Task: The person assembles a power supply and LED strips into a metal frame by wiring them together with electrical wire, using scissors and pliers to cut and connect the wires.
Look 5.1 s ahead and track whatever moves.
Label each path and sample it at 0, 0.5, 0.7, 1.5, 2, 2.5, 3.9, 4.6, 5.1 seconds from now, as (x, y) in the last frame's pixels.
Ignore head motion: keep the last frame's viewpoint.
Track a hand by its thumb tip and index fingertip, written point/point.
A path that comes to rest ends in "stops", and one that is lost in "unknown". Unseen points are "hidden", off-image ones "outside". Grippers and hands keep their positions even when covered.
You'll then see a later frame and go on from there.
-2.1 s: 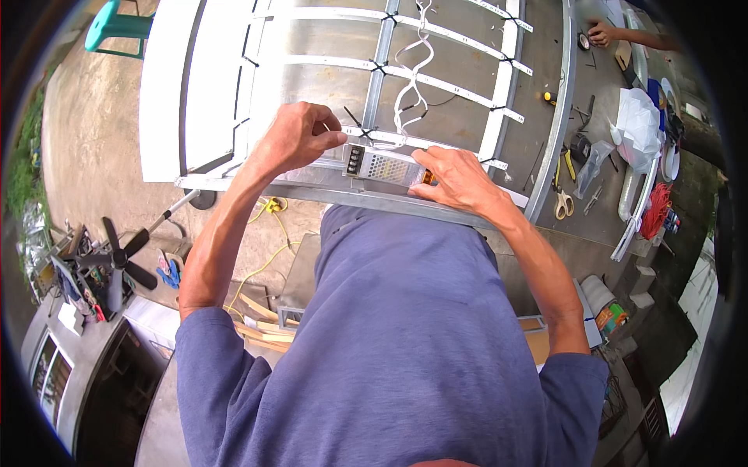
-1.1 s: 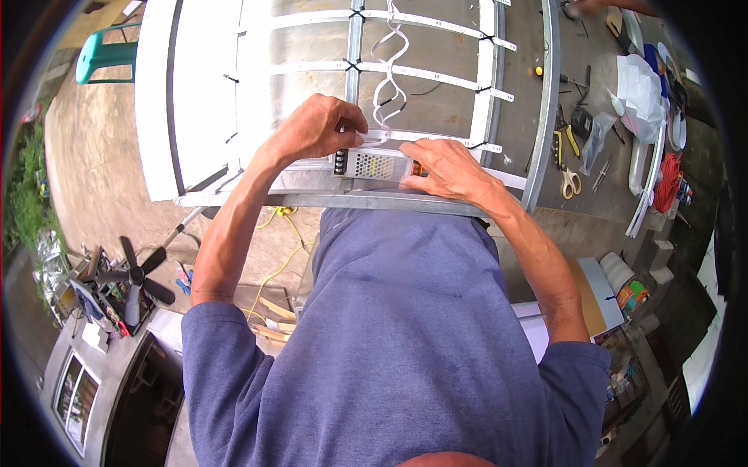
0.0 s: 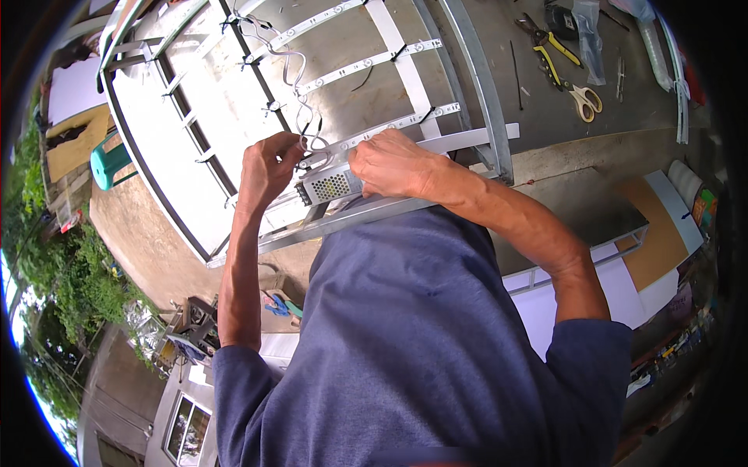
perforated metal power supply: (333, 184) (340, 183) (346, 177) (353, 167) stops
twisted white electrical wires: (294, 88) (296, 101) (296, 105) (290, 96) stops
left hand: (302, 143)/(300, 142) (296, 181)/(295, 172) (301, 179)/(298, 170) (309, 169)/(309, 163) (316, 175)/(313, 170) stops
right hand: (369, 191)/(372, 168) (376, 187)/(373, 163) (379, 184)/(382, 158) (371, 168)/(381, 146) (374, 172)/(383, 153) (375, 172)/(387, 150) (371, 174)/(379, 146) (373, 182)/(375, 151) (375, 183)/(381, 153)

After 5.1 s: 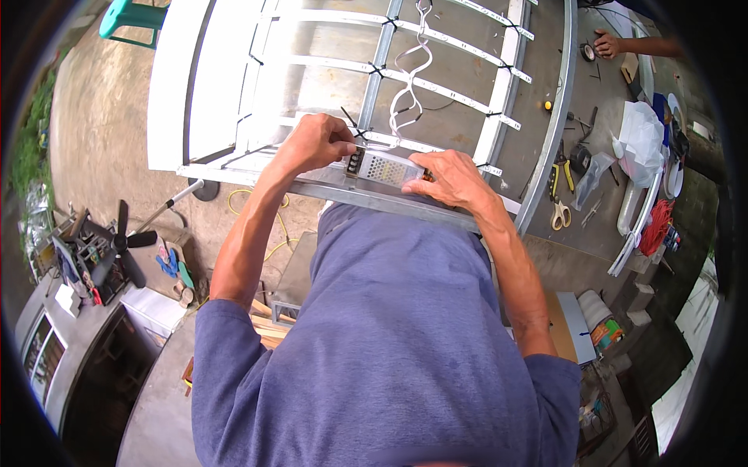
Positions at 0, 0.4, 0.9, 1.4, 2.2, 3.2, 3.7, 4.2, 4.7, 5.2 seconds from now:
perforated metal power supply: (389, 170) (389, 170) (389, 168) (389, 169) (452, 134) (411, 171) (402, 170) (396, 167) (379, 161) (381, 165)
loose flat white plastic strip: (510, 205) (510, 205) (510, 205) (510, 205) (468, 193) (512, 192) stops
left hand: (351, 149)/(350, 144) (349, 149)/(348, 144) (345, 152)/(346, 145) (346, 152)/(345, 142) (422, 182)/(429, 175) (342, 160)/(343, 148) (346, 170)/(345, 145) (350, 173)/(348, 149) (359, 164)/(348, 157) (357, 162)/(347, 163)
right hand: (405, 190)/(417, 170) (405, 195)/(416, 167) (414, 188)/(418, 163) (409, 194)/(413, 163) (464, 173)/(472, 138) (439, 191)/(443, 172) (424, 192)/(427, 168) (417, 190)/(420, 160) (396, 184)/(407, 161) (375, 145)/(369, 136)

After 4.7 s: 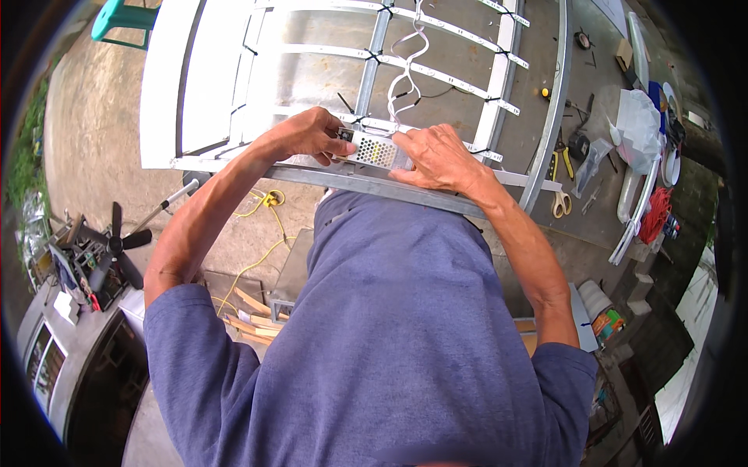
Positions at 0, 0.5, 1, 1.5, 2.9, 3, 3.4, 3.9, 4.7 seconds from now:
perforated metal power supply: (376, 149) (378, 153) (379, 152) (382, 144) (323, 139) (324, 136) (301, 129) (326, 133) (334, 142)
left hand: (356, 152)/(345, 147) (354, 151)/(343, 152) (354, 151)/(342, 152) (358, 144)/(357, 129) (328, 143)/(335, 122) (327, 139)/(332, 119) (309, 135)/(308, 116) (333, 134)/(331, 124) (338, 141)/(336, 132)
right hand: (395, 172)/(405, 148) (372, 133)/(366, 124) (402, 155)/(409, 145) (403, 155)/(410, 144) (428, 149)/(430, 145) (431, 146)/(432, 142) (449, 137)/(449, 136) (393, 137)/(394, 126) (402, 141)/(401, 138)

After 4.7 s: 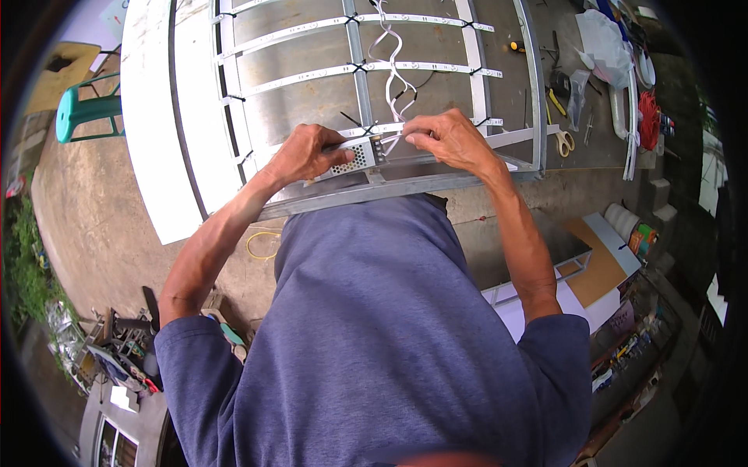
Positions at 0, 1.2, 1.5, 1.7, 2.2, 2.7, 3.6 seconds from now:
left hand: (352, 158)/(345, 150) (310, 141)/(304, 152) (322, 157)/(308, 153) (322, 157)/(308, 155) (317, 157)/(304, 154) (315, 156)/(303, 155) (324, 155)/(312, 154)
right hand: (411, 138)/(408, 135) (382, 157)/(379, 137) (384, 155)/(380, 135) (408, 129)/(405, 116) (524, 111)/(521, 105) (429, 136)/(423, 128) (400, 140)/(398, 136)

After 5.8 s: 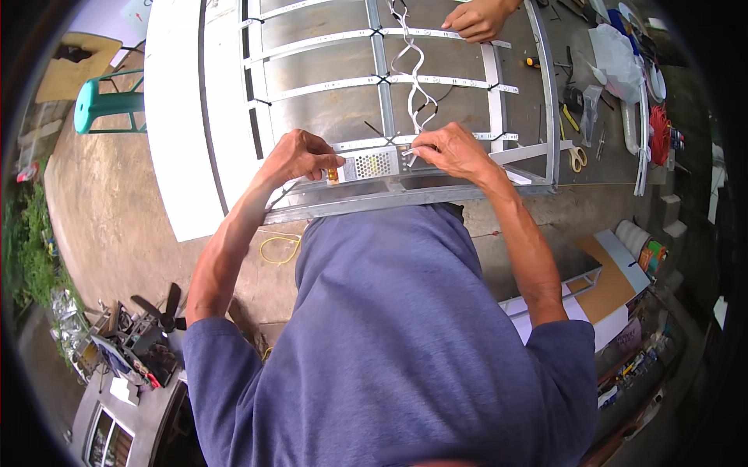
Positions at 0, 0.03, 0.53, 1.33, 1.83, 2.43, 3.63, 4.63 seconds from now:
loose flat white plastic strip: (526, 152) (526, 152) (526, 152) (523, 150) (552, 179) (429, 235) (359, 208) (298, 158)
twisted white electrical wires: (415, 77) (415, 78) (419, 74) (411, 108) stops
right hand: (417, 150)/(418, 146) (416, 150)/(417, 147) (415, 147)/(412, 141) (526, 155)/(528, 131) (547, 206)/(552, 207) (434, 264)/(439, 254) (357, 212)/(354, 191) (306, 191)/(292, 162)

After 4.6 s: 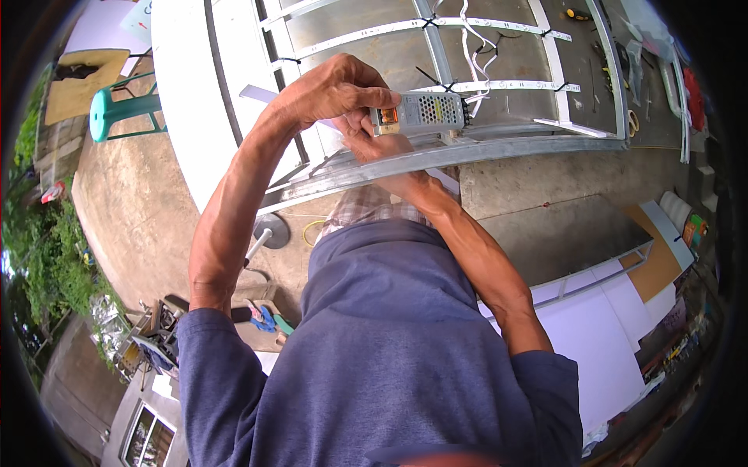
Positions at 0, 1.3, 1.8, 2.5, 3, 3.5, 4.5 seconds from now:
perforated metal power supply: (421, 112) (387, 86) (372, 101) (392, 124) (399, 123) (397, 124) (396, 128)
loose flat white plastic strip: (337, 126) (376, 143) (368, 148) (329, 156) hidden hidden (311, 171)
left hand: (397, 101)/(386, 105) (344, 90)/(346, 96) (329, 102)/(329, 104) (355, 120)/(352, 117) (358, 125)/(356, 115) (362, 149)/(362, 118) (345, 147)/(336, 117)
right hand: (351, 159)/(331, 126) (424, 169)/(413, 173) (409, 155)/(397, 152) (413, 132)/(409, 122) (423, 131)/(409, 122) (423, 132)/(413, 118) (436, 139)/(424, 132)

